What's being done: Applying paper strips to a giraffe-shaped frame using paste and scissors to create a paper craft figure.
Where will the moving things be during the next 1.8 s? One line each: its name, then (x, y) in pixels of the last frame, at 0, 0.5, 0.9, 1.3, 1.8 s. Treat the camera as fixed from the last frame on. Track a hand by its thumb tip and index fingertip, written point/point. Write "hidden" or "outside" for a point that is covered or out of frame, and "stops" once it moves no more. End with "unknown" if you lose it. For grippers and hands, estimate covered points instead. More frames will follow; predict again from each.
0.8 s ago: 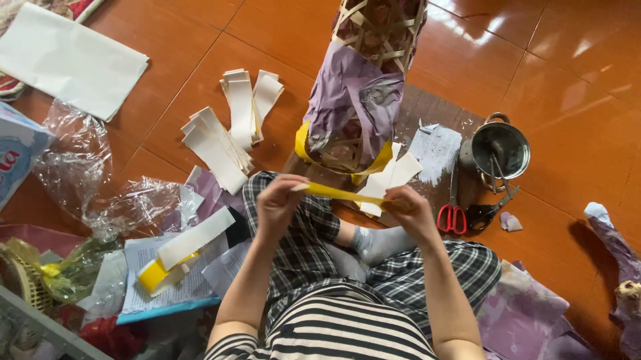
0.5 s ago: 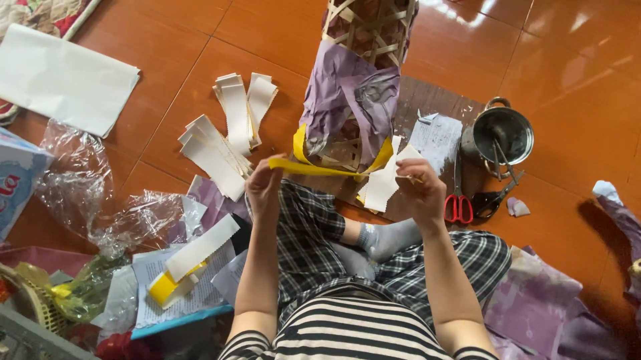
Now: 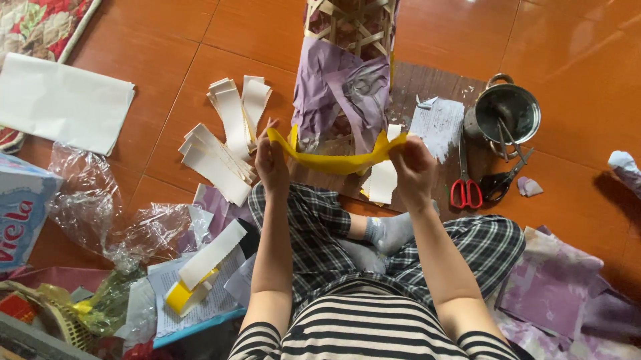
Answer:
left hand: (272, 137)/(283, 145) (287, 127)/(294, 133) (285, 122)/(289, 106) (286, 120)/(298, 104) (267, 127)/(272, 106)
right hand: (393, 149)/(394, 145) (395, 138)/(388, 141) (391, 130)/(382, 108) (388, 135)/(379, 110) (400, 131)/(404, 94)

